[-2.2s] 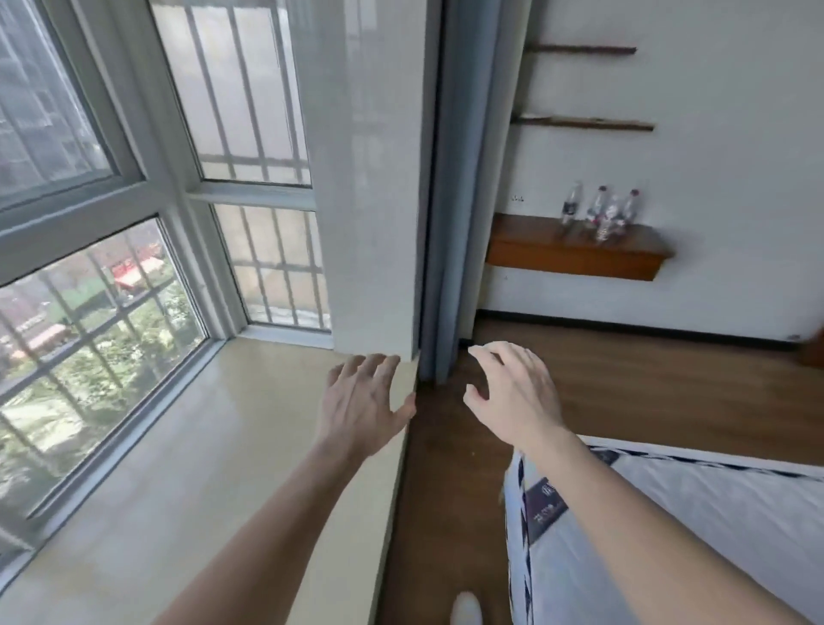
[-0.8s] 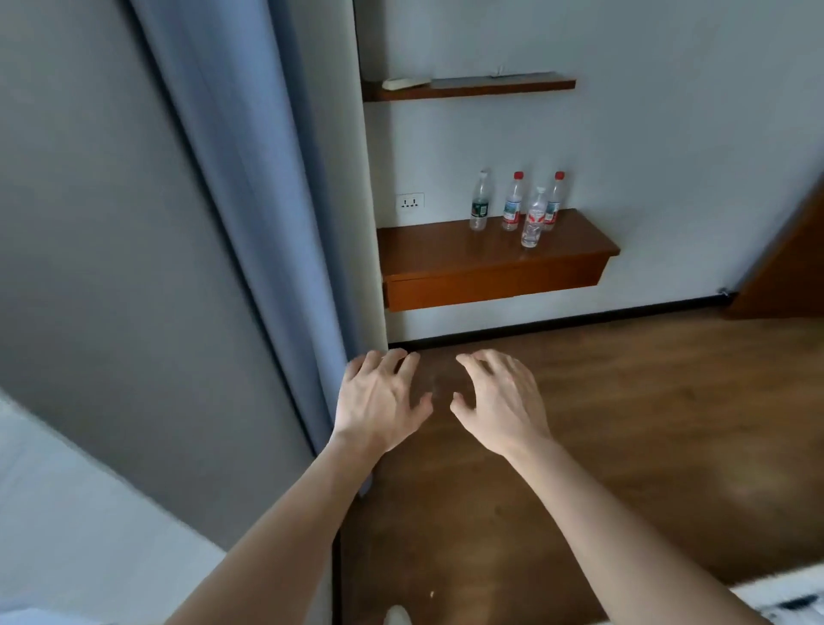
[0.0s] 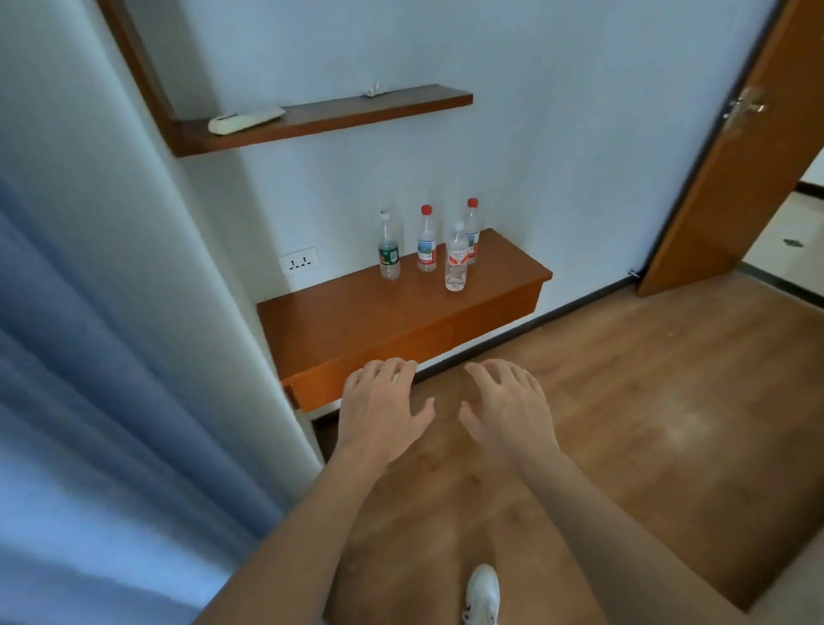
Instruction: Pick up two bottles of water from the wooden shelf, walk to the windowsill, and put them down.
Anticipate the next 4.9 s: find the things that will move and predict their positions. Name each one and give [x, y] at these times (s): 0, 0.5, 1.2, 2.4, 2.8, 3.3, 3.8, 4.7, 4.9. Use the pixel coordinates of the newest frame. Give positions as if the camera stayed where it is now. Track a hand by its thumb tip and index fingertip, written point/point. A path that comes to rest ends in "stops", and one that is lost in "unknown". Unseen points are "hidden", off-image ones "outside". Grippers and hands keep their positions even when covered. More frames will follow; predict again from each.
white-capped water bottle with red label: [457, 258] [457, 258] [457, 258] [449, 257] [434, 227] [417, 212] [435, 267] [632, 509] outside
red-capped water bottle with red and blue label: [471, 231] [471, 231] [471, 231] [464, 233] [463, 210] [442, 190] [429, 222] [519, 420] [533, 548]
left hand: [436, 395]/[416, 361] [471, 272]/[454, 257] [459, 245]/[440, 237] [468, 246]/[445, 249] [450, 208]/[423, 221] [427, 195]/[409, 203] [435, 248]/[424, 258] [595, 459]/[641, 534] [635, 589]/outside
right hand: [454, 403]/[466, 363] [498, 281]/[506, 263] [494, 235]/[497, 221] [458, 237]/[461, 226] [454, 215]/[457, 200] [438, 189]/[429, 186] [433, 230]/[415, 218] [559, 421]/[506, 445] [590, 566]/[524, 588]

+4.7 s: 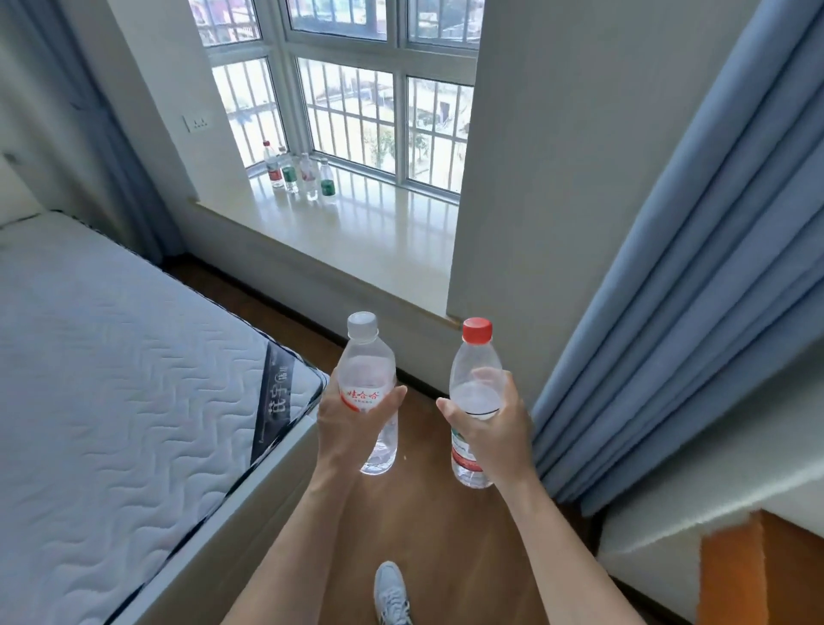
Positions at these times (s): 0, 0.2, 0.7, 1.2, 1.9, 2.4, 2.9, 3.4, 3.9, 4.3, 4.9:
white-capped water bottle with red label: [368, 393] [344, 319] [303, 251] [297, 181] [233, 167] [166, 138] [164, 127] [174, 102] [216, 112] [237, 140] [254, 163]
red-capped water bottle with red and blue label: [474, 402] [425, 319] [365, 243] [347, 167] [276, 151] [202, 127] [195, 121] [198, 100] [234, 106] [259, 140] [269, 165]
left hand: [405, 390]/[365, 368] [376, 320]/[342, 308] [328, 256]/[301, 242] [314, 185]/[287, 176] [247, 160]/[223, 167] [181, 136]/[161, 138] [178, 127]/[162, 131] [191, 110]/[177, 105] [225, 121]/[224, 121] [239, 141]/[241, 148] [256, 167]/[260, 168]
right hand: [442, 403]/[473, 379] [398, 328]/[428, 310] [345, 259]/[369, 243] [332, 183]/[344, 171] [264, 164]/[273, 156] [192, 139]/[199, 131] [186, 131]/[194, 125] [192, 111]/[201, 107] [230, 118]/[241, 113] [250, 148]/[260, 144] [260, 168]/[275, 169]

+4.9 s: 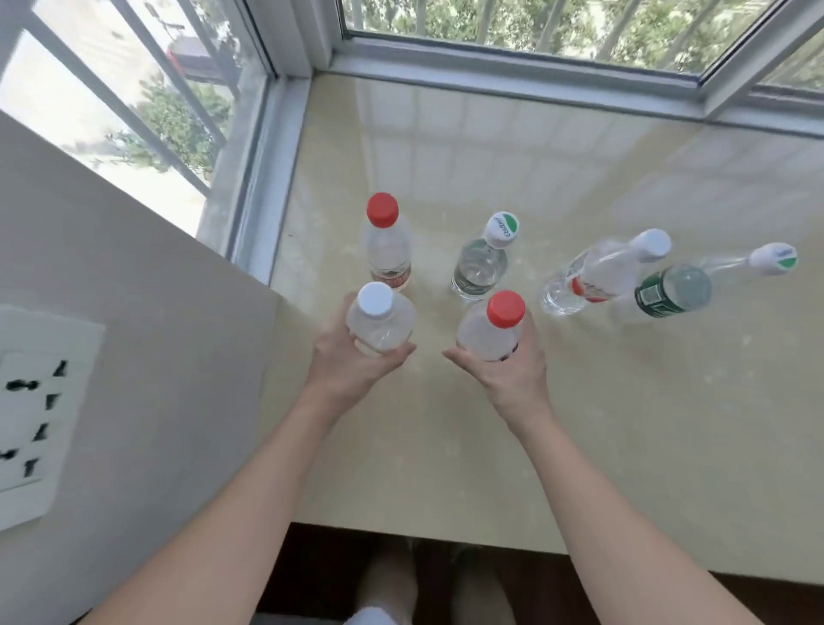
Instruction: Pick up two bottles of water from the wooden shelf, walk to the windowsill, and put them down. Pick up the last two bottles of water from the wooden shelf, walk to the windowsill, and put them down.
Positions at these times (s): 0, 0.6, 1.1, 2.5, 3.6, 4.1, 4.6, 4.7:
white-capped water bottle with red label: [381, 322] [374, 335] [374, 334] outside hidden hidden hidden hidden
red-capped water bottle with red and blue label: [493, 330] [484, 333] [484, 335] outside hidden hidden hidden hidden
left hand: [416, 346]/[384, 307] [403, 360]/[378, 321] [404, 365]/[372, 323] unknown
right hand: [442, 351]/[485, 311] [444, 356]/[479, 323] [442, 359]/[477, 331] unknown

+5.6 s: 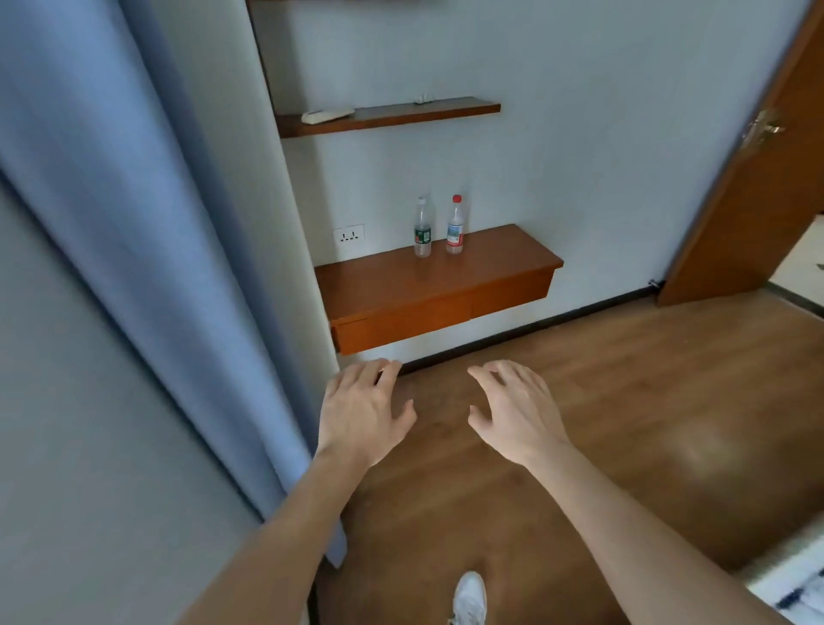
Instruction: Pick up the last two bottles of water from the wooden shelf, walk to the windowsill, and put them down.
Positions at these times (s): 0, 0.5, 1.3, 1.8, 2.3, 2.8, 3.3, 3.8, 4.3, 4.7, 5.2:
water bottle with green label: [422, 228] [422, 228] [422, 228] [422, 228] [422, 224] [419, 224] [416, 198] [412, 194] [377, 213] [391, 257] [473, 347]
red-capped water bottle with red and blue label: [455, 225] [455, 225] [455, 225] [455, 225] [455, 223] [451, 220] [455, 191] [447, 191] [404, 204] [398, 234] [425, 322]
left hand: [413, 399]/[397, 363] [483, 267]/[470, 246] [451, 215]/[441, 204] [425, 221]/[411, 217] [437, 230]/[412, 224] [434, 222]/[418, 220] [429, 190]/[411, 191] [425, 188]/[408, 188] [391, 201]/[372, 210] [394, 243]/[377, 252] [455, 327]/[461, 345]
right hand: [469, 409]/[472, 369] [516, 277]/[521, 255] [480, 219]/[483, 207] [467, 219]/[471, 210] [445, 224]/[460, 221] [440, 217]/[451, 216] [443, 188]/[453, 180] [434, 186]/[442, 180] [397, 201]/[390, 197] [401, 234]/[379, 231] [447, 330]/[417, 325]

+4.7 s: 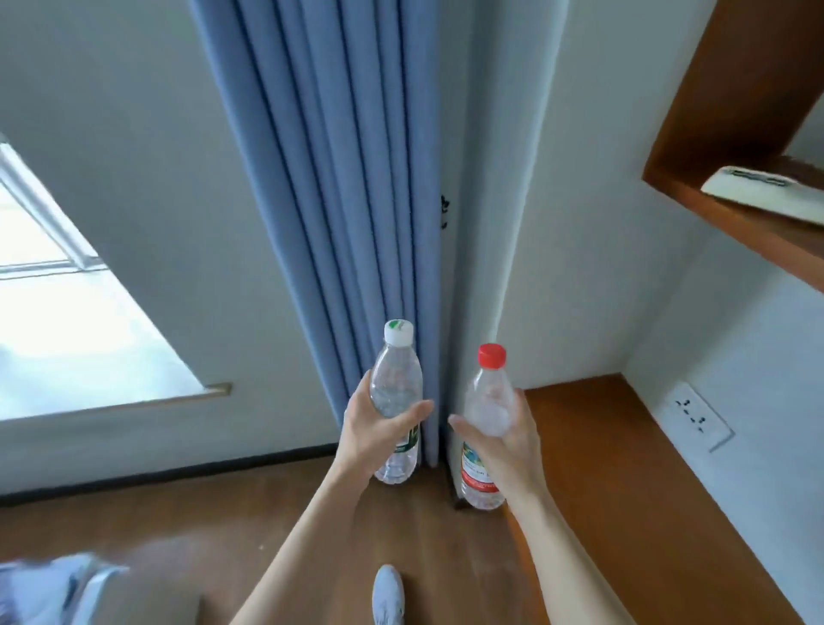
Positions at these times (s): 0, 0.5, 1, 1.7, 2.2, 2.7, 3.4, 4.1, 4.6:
water bottle with green label: [397, 402] [98, 474] outside outside outside outside outside outside outside
red-capped water bottle with red and blue label: [487, 427] [232, 439] [50, 384] outside outside outside outside outside outside
left hand: [430, 407]/[404, 377] [156, 453]/[121, 451] outside outside outside outside outside outside outside
right hand: [450, 419]/[483, 388] [196, 460]/[226, 419] [19, 404]/[49, 368] outside outside outside outside outside outside

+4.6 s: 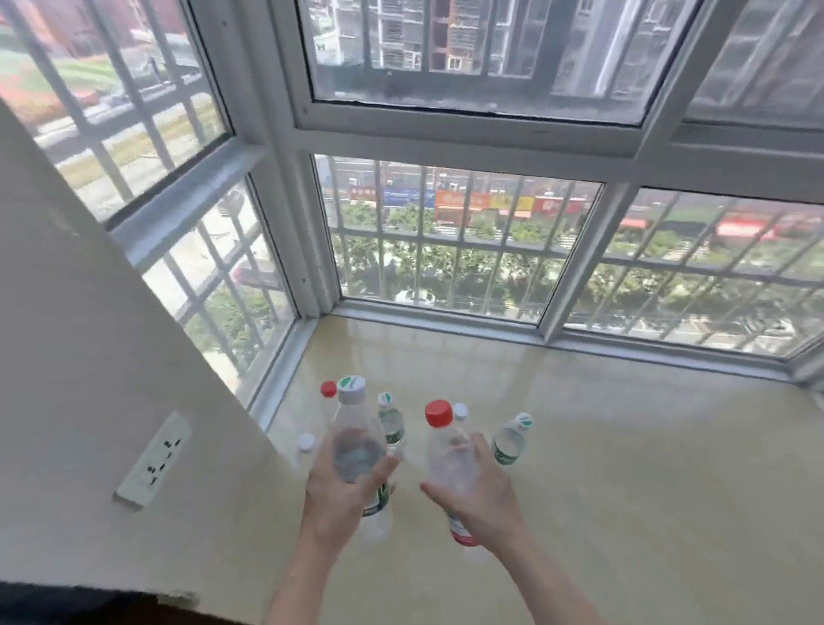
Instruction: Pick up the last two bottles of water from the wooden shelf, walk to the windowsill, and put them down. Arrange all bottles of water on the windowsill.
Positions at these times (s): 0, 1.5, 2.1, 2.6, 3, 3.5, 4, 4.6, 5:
water bottle with green label: [359, 454] [452, 478] stops
red-capped water bottle with red and blue label: [453, 470] [516, 491] stops
left hand: [401, 465]/[371, 438] [467, 505]/[450, 476] [465, 511]/[443, 477] [400, 568]/[371, 528] [314, 563]/[285, 529] [318, 483]/[291, 446] [331, 467]/[313, 437] [327, 476]/[325, 442] [324, 479]/[324, 443]
right hand: [422, 492]/[449, 449] [488, 502]/[518, 487] [485, 507]/[512, 488] [486, 579]/[520, 540] [391, 570]/[418, 528] [353, 495]/[397, 466] [360, 469]/[388, 453] [360, 479]/[380, 457] [359, 483]/[380, 459]

